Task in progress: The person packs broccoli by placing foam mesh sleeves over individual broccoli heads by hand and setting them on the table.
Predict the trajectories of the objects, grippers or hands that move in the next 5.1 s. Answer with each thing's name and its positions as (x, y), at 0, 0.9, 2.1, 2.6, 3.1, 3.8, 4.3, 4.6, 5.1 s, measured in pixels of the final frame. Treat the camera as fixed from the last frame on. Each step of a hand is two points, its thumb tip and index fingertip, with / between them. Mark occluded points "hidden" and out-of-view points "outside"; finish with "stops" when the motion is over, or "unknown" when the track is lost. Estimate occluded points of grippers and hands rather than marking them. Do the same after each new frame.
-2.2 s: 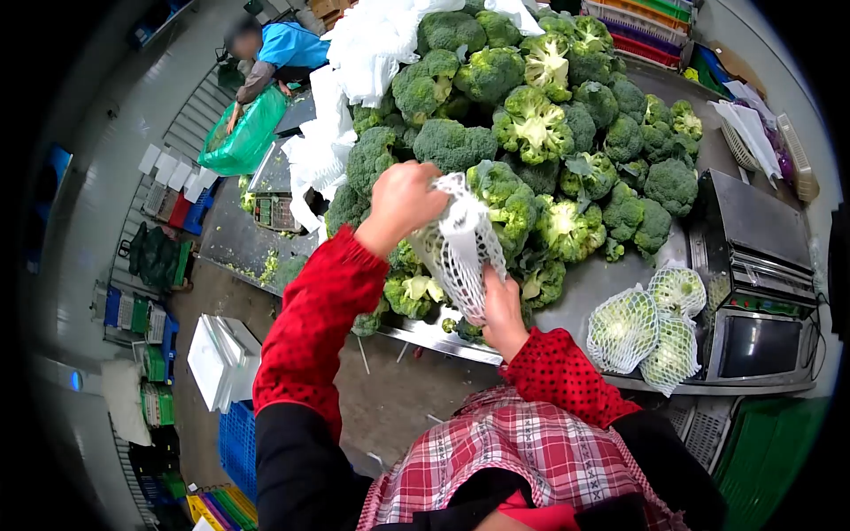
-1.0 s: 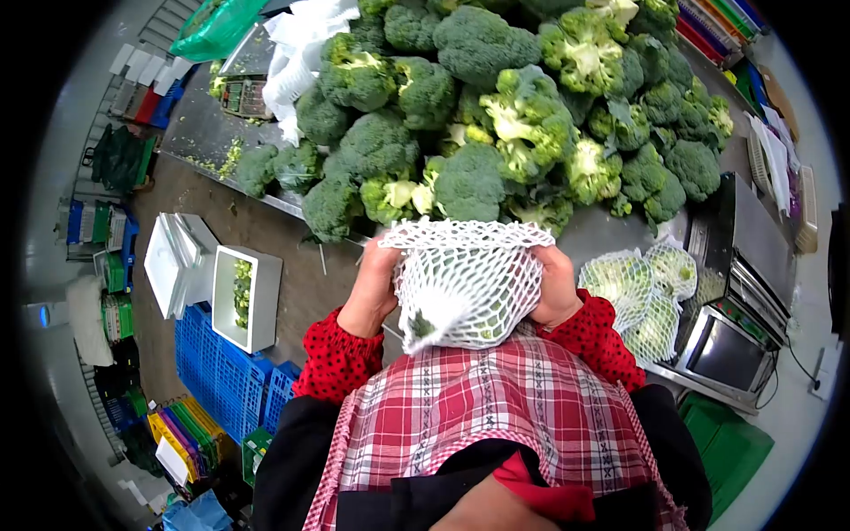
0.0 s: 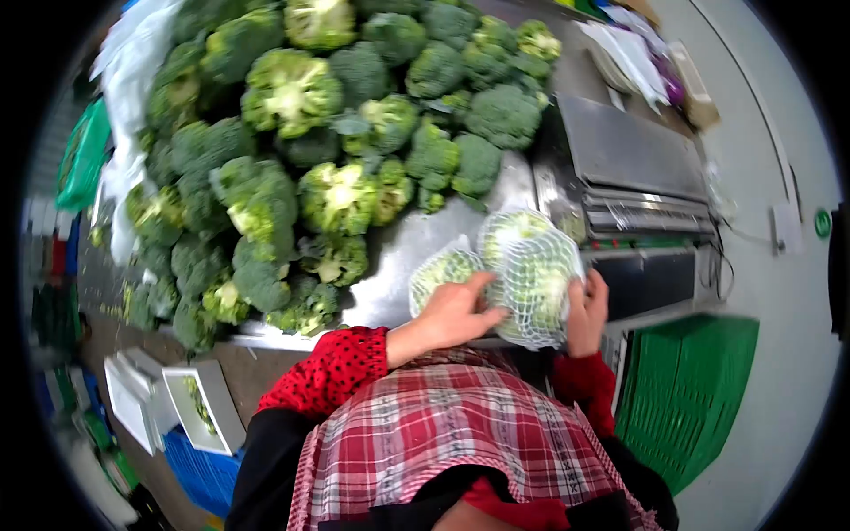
white foam mesh sleeve: hidden (115, 225) (329, 373) (321, 401) (319, 375) (273, 231) (282, 330) (288, 320) (320, 350)
broccoli head: hidden hidden hidden hidden hidden (262, 276) (284, 292) (283, 309) (310, 342)
left hand: (501, 314)/(493, 286) (110, 249)/(117, 237) (280, 347)/(283, 338) (287, 359)/(300, 340) (289, 371)/(303, 347) (250, 194)/(233, 172) (217, 295)/(238, 277) (236, 290)/(251, 280) (281, 295)/(295, 304)
right hand: (577, 283)/(589, 269) (251, 338)/(223, 309) (305, 350)/(304, 337) (290, 339)/(297, 321) (345, 333)/(328, 324) (315, 243)/(298, 240) (388, 255)/(340, 273) (313, 314)/(315, 267) (323, 293)/(312, 302)

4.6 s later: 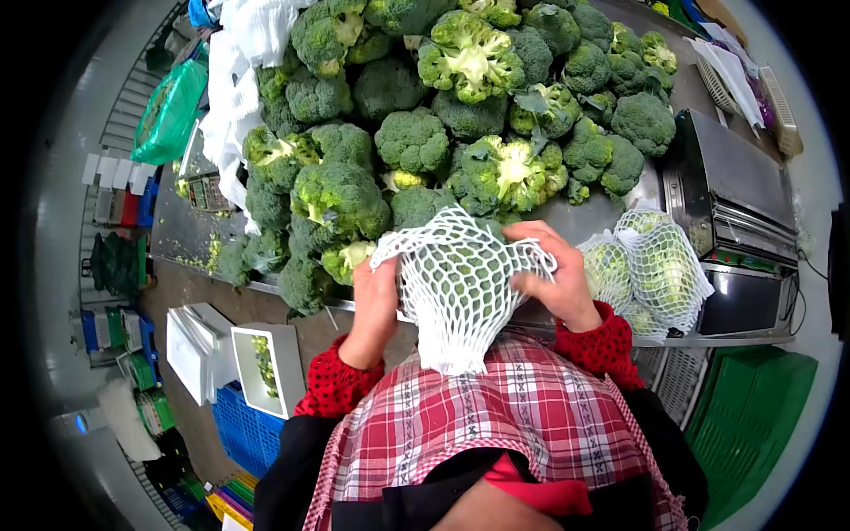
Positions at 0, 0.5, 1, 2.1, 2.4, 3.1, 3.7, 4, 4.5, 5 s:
white foam mesh sleeve: (458, 285) (476, 321) (533, 318) (759, 166) stops
broccoli head: (458, 272) (475, 311) (539, 320) (760, 164) stops
white foam mesh sleeve: hidden hidden hidden hidden (231, 21) outside (722, 281) (555, 345) (588, 292) (526, 189)
left hand: (397, 246)/(414, 238) (451, 258)/(465, 270) (484, 297)/(514, 294) (282, 65)/(248, 61) (255, 38)/(246, 41) outside (406, 58)/(406, 41) (534, 252)/(537, 227) (504, 253)/(497, 258) (485, 197)/(487, 175)
right hand: (509, 279)/(510, 231) (503, 261)/(485, 269) (611, 322)/(564, 283) (634, 150)/(639, 115) (521, 170)/(524, 142) (406, 26)/outside (720, 114)/(709, 88) (547, 241)/(550, 221) (555, 246)/(538, 249) (538, 168)/(538, 148)

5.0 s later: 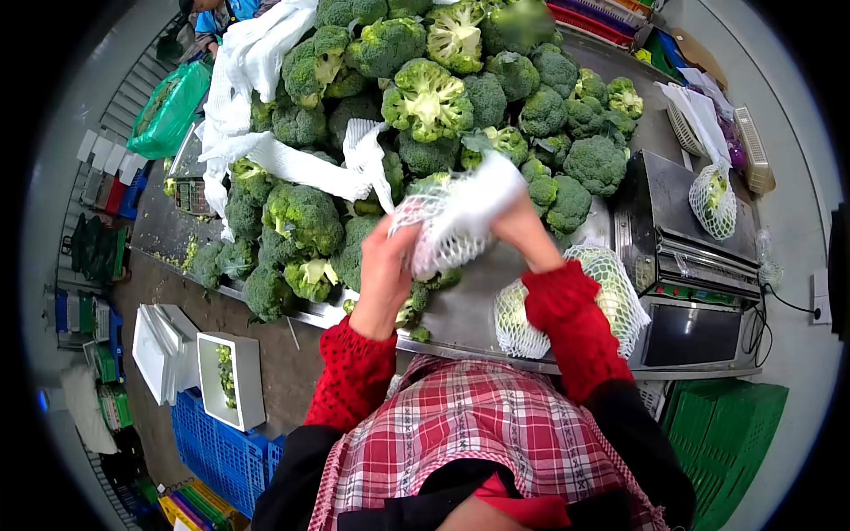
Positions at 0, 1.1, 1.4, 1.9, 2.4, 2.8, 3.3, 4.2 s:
white foam mesh sleeve: (454, 219) (457, 351) (463, 367) (474, 322) (448, 237) (600, 222) (611, 228) (611, 228)
broccoli head: hidden (455, 360) (463, 370) (475, 326) (449, 241) (600, 222) (611, 228) (611, 228)
white foam mesh sleeve: (368, 157) (368, 157) (368, 157) (368, 157) (368, 157) (368, 157) (457, 317) (427, 373)
left hand: (417, 223)/(423, 205) (406, 330)/(426, 336) (420, 336)/(437, 335) (435, 337)/(442, 325) (435, 279)/(422, 264) (436, 227)/(421, 194) (442, 286)/(430, 236) (452, 320)/(452, 315)
right hand: (470, 201)/(474, 184) (496, 312)/(482, 313) (484, 330)/(467, 330) (497, 341)/(494, 313) (472, 238)/(490, 241) (627, 224)/(636, 213) (470, 293)/(464, 275) (475, 337)/(470, 342)

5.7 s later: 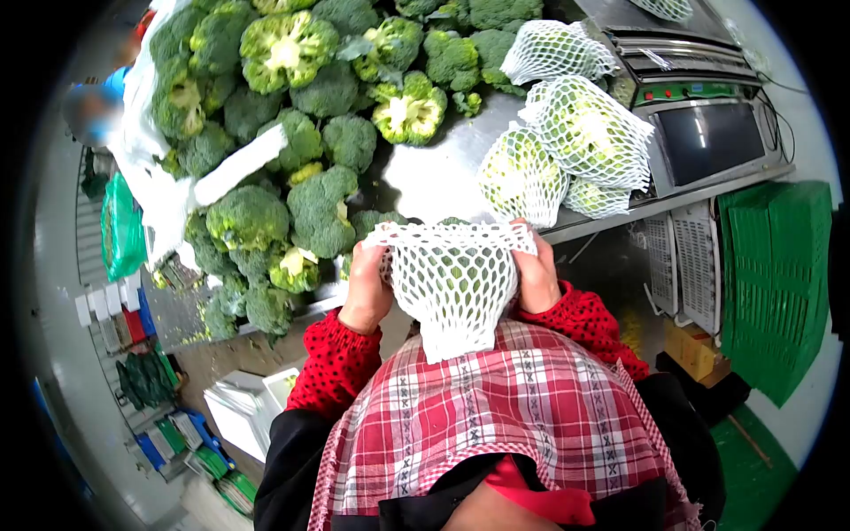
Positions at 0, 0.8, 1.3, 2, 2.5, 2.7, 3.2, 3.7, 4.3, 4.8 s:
white foam mesh sleeve: (452, 281) (462, 223) (487, 107) stops
broccoli head: (452, 265) (460, 225) (485, 107) stops
white foam mesh sleeve: (240, 165) (240, 165) (240, 165) (461, 270) (407, 274) (447, 264) (355, 205) (435, 239) (446, 235) (439, 197)
broccoli head: (323, 210) (323, 210) (323, 210) (323, 210) (323, 210) (323, 210) (323, 210) (415, 233) (443, 235) (436, 198)
left hand: (387, 236)/(410, 232) (419, 245)/(407, 224) (295, 174)/(274, 142) (350, 236)/(355, 219) (308, 289)/(317, 288) (398, 316)/(407, 299) (297, 245)/(298, 235) (342, 241)/(356, 222) (433, 266)/(406, 249) (286, 253)/(249, 228)
right hand: (506, 241)/(491, 230) (490, 199)/(475, 181) (485, 104)/(488, 66) (364, 224)/(361, 213) (387, 261)/(371, 260) (406, 205)/(381, 219) (360, 162)/(347, 159) (432, 147)/(413, 170) (497, 241)/(477, 212) (417, 193)/(409, 180)

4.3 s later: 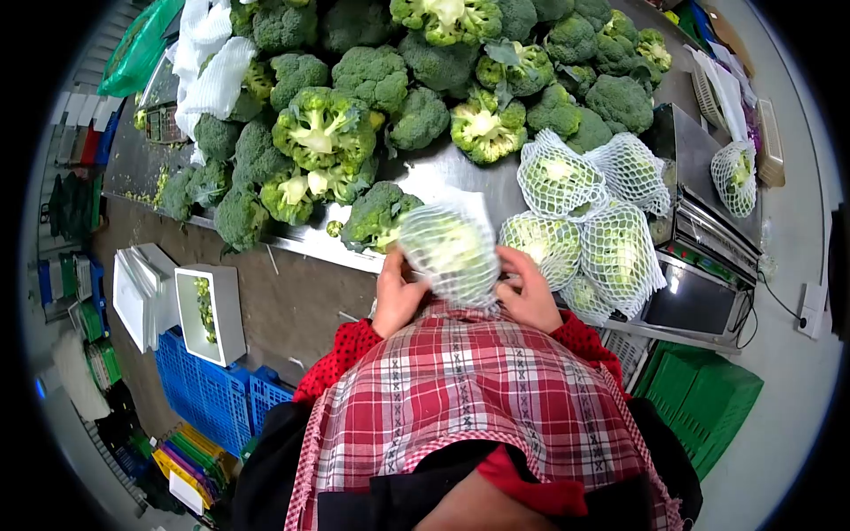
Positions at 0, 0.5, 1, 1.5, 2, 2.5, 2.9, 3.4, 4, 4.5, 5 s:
white foam mesh sleeve: (450, 252) (467, 221) (479, 210) stops
broccoli head: (450, 252) (465, 222) (479, 210) stops
white foam mesh sleeve: (220, 80) (220, 80) (314, 233) (394, 311) (430, 286) (388, 235) (395, 290) (378, 264) (636, 181) (605, 145) (605, 145)
broccoli head: (379, 216) (379, 216) (379, 216) (379, 216) (379, 216) (382, 234) (393, 290) (383, 266) (639, 178) (604, 148) (604, 148)
white foam mesh sleeve: hidden hidden hidden hidden hidden hidden hidden hidden outside outside (316, 243)
left hand: (429, 275)/(412, 246) (323, 195)/(308, 148) (265, 202)/(253, 148) (386, 259)/(390, 246) (389, 294)/(402, 278) (334, 231)/(354, 228) (348, 258)/(366, 258) (338, 256)/(368, 244) (398, 90)/(382, 51) outside (371, 270)/(352, 207)
right hand: (499, 288)/(496, 255) (463, 211)/(463, 195) (301, 209)/(271, 152) (412, 236)/(413, 230) (437, 244)/(417, 235) (407, 202)/(412, 207) (417, 257)/(410, 256) (437, 267)/(424, 239) (673, 176)/(695, 170) (348, 86)/(332, 47) (379, 194)/(377, 205)

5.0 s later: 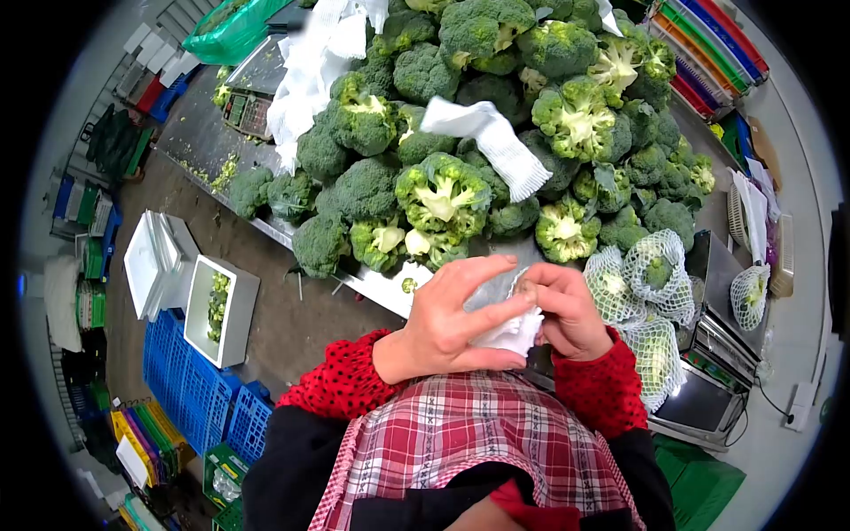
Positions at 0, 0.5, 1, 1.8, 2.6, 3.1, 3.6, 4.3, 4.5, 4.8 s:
white foam mesh sleeve: (511, 319) (494, 329) (494, 339) (460, 198) (436, 326) (491, 339) (691, 320) (696, 308) stops
broccoli head: (444, 195) (444, 195) (444, 195) (450, 200) (433, 330) (484, 339) (690, 323) (695, 310) stops
white foam mesh sleeve: (489, 139) (489, 139) (489, 139) (489, 139) (489, 139) (489, 139) (489, 139) (510, 266) (477, 279) (460, 290)
left hand: (514, 344)/(524, 294) (458, 271)/(455, 271) (470, 295)/(469, 298) (435, 147)/(415, 145) (396, 290)/(415, 291) (476, 323)/(487, 318) (636, 346)/(636, 336) (525, 241)/(525, 212) (495, 251)/(499, 210) (455, 252)/(456, 233)
right hand: (529, 285)/(522, 292) (485, 304)/(482, 269) (513, 262)/(507, 281) (505, 210)/(493, 216) (478, 304)/(459, 302) (542, 337)/(528, 322) (707, 357)/(726, 352) (609, 199)/(616, 185) (594, 209)/(614, 178) (598, 218)/(615, 177)

